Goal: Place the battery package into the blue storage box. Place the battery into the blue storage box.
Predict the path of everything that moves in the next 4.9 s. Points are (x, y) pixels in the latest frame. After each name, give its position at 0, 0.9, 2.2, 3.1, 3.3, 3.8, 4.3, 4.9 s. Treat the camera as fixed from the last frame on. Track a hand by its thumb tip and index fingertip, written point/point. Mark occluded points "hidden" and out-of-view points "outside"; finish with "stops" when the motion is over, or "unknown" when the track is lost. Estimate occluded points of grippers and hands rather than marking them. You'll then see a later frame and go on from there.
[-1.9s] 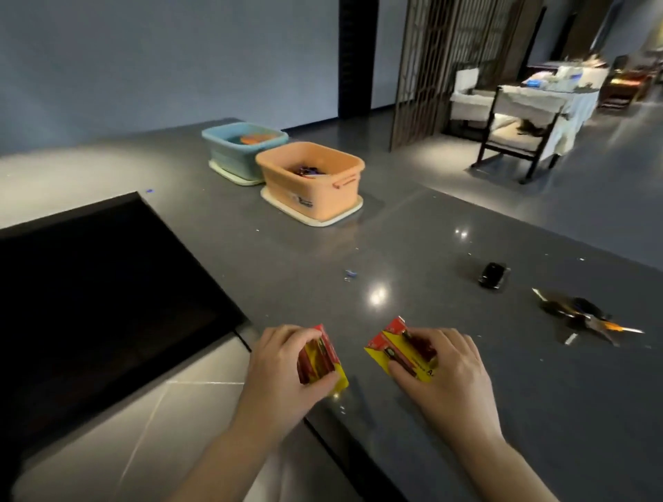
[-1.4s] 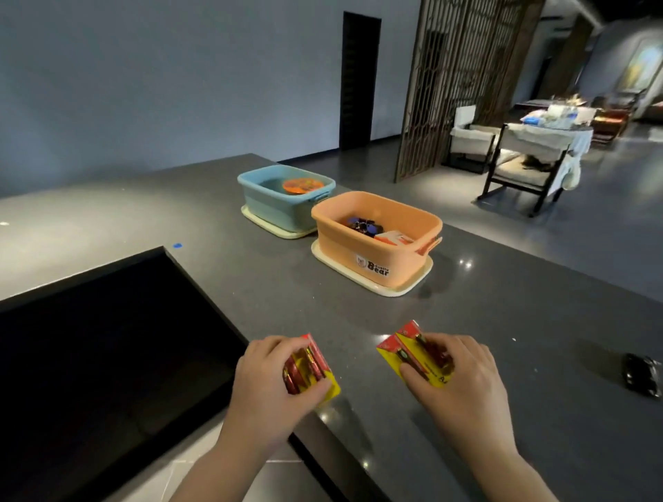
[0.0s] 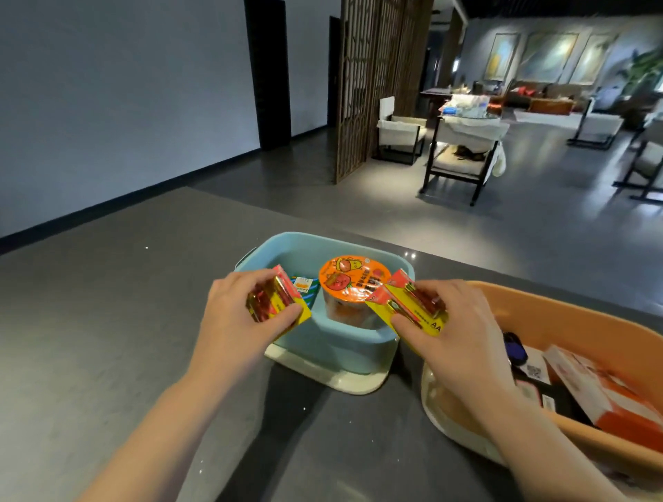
red and yellow battery package: (280, 298) (298, 297) hidden hidden hidden hidden hidden hidden
red and yellow battery package: (408, 304) (323, 268) (294, 287) stops
left hand: (301, 312)/(286, 274) (299, 291)/(302, 280) (284, 257)/(291, 244) unknown
right hand: (393, 320)/(409, 288) (304, 272)/(325, 252) (300, 271)/(316, 262) unknown

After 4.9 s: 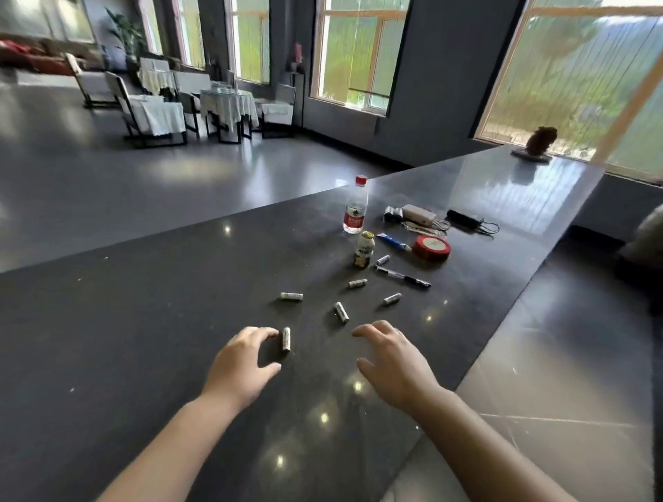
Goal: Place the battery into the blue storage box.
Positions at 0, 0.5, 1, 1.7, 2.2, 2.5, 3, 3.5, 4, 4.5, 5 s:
white battery: (286, 338) (283, 340) (252, 370) hidden hidden hidden hidden hidden hidden hidden hidden
white battery: (341, 312) (341, 311) (299, 336) hidden hidden hidden hidden hidden hidden hidden hidden
left hand: (280, 364)/(278, 332) (292, 350)/(291, 316) (274, 373)/(252, 353) unknown
right hand: (358, 355)/(351, 326) (341, 321)/(326, 296) (303, 349)/(288, 328) unknown

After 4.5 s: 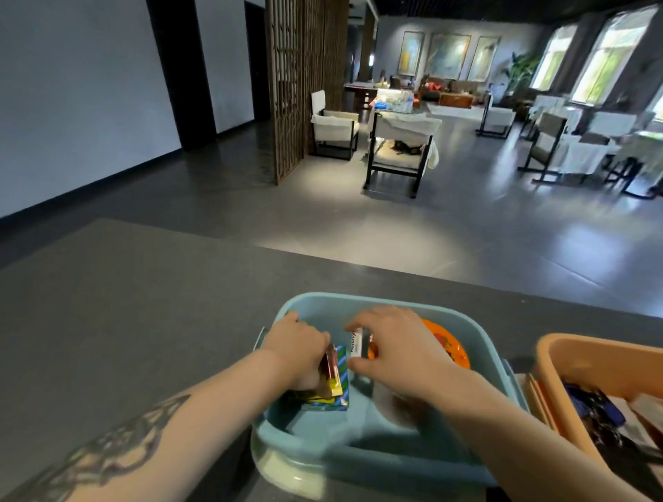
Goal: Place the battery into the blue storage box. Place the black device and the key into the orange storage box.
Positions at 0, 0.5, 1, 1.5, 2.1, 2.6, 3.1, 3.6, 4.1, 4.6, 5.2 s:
white battery: (356, 343) (331, 357) (316, 355) hidden hidden hidden hidden hidden hidden hidden (328, 361)
left hand: (325, 372)/(316, 345) (316, 353)/(319, 325) (304, 347)/(312, 331) (416, 365)/(418, 342) unknown
right hand: (342, 352)/(341, 321) (323, 370)/(326, 339) (305, 368)/(310, 334) (457, 404)/(454, 362) unknown

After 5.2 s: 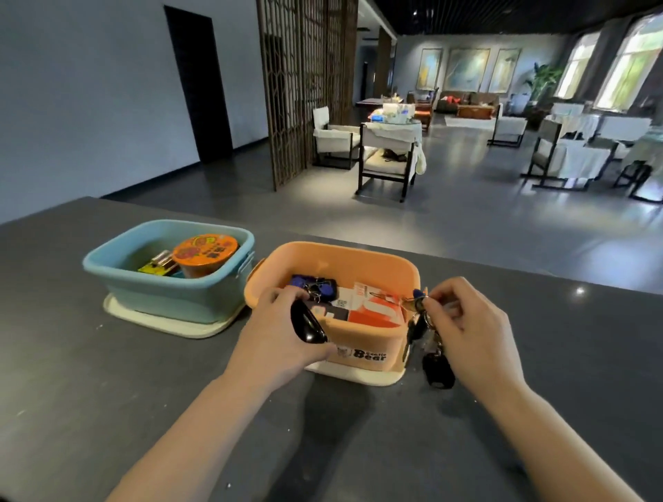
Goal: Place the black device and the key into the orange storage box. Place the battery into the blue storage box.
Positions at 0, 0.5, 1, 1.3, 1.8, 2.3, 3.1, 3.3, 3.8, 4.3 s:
black key fob device: (307, 322) (295, 268) (295, 268) (301, 268) (307, 279) (303, 273) hidden hidden hidden hidden
bunch of keys: (428, 336) (353, 253) (329, 272) (339, 282) (340, 279) (333, 276) hidden hidden hidden hidden
left hand: (339, 350)/(314, 291) (308, 289)/(304, 252) (304, 289)/(310, 250) (310, 288)/(316, 254) (300, 286)/(320, 267) (308, 278)/(314, 260) outside outside unknown
right hand: (425, 301)/(431, 306) (364, 224)/(362, 225) (336, 262)/(338, 261) (343, 277)/(358, 259) (345, 273)/(347, 262) (340, 273)/(339, 261) outside outside unknown

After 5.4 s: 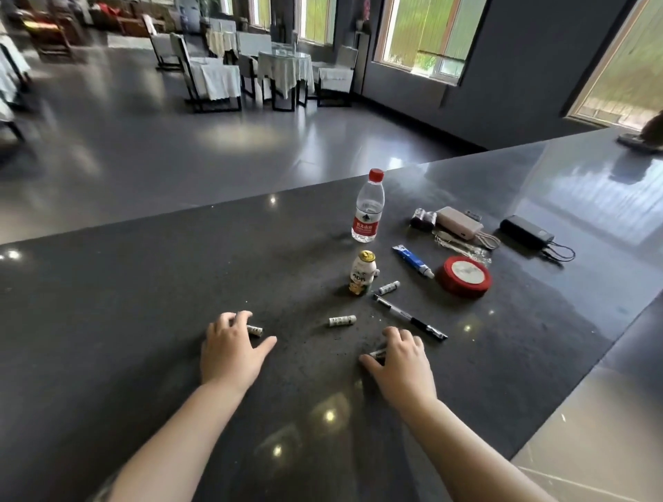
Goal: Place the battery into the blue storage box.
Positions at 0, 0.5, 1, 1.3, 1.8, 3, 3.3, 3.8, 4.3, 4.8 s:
white battery: (253, 330) (320, 322) (321, 323) (322, 323) (319, 324) (315, 319) (247, 367) hidden hidden hidden
white battery: (342, 320) (342, 320) (346, 326) (332, 321) (327, 320) (322, 317) (256, 360) hidden hidden hidden
white battery: (378, 354) (389, 340) (398, 331) (384, 334) (380, 331) (394, 297) (331, 329) outside hidden hidden
white battery: (388, 288) (388, 288) (388, 288) (388, 288) (388, 288) (386, 296) (320, 330) outside hidden hidden
left hand: (273, 337)/(249, 317) (329, 333)/(326, 309) (341, 332)/(370, 319) (336, 324)/(339, 303) (335, 332)/(329, 307) (333, 326)/(326, 306) (272, 373)/(257, 349) unknown
right hand: (362, 349)/(383, 331) (376, 340)/(384, 313) (386, 333)/(394, 311) (371, 338)/(377, 314) (367, 336)/(375, 310) (381, 306)/(385, 281) (322, 350)/(316, 316) outside unknown

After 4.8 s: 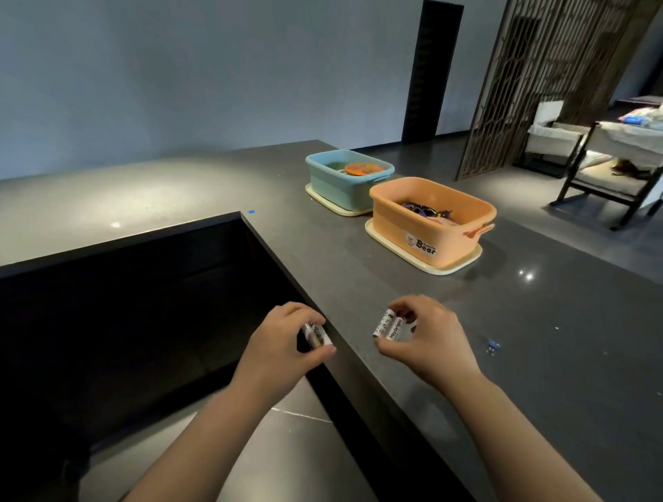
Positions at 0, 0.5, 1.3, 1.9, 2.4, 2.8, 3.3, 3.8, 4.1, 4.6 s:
white battery: (312, 336) (266, 218) (305, 154) hidden hidden hidden hidden hidden hidden hidden
white battery: (322, 334) (272, 219) (309, 154) hidden hidden hidden hidden hidden hidden hidden
white battery: (395, 328) (327, 218) (342, 157) (350, 153) (348, 161) (345, 163) (341, 165) hidden hidden hidden
white battery: (384, 323) (322, 216) (339, 156) (348, 151) (345, 161) (348, 179) (340, 165) hidden hidden hidden
left hand: (335, 349)/(328, 323) (278, 226)/(277, 214) (311, 160)/(312, 152) (344, 182)/(352, 178) (338, 160)/(344, 159) (335, 158)/(339, 158) (338, 158)/(341, 157) (370, 189)/(380, 187) (382, 257)/(394, 256) outside
right hand: (379, 340)/(387, 310) (313, 226)/(324, 209) (332, 162)/(342, 152) (342, 155)/(351, 148) (339, 162)/(348, 157) (347, 177)/(351, 174) (345, 160)/(351, 153) (368, 205)/(384, 203) (377, 281)/(398, 283) outside

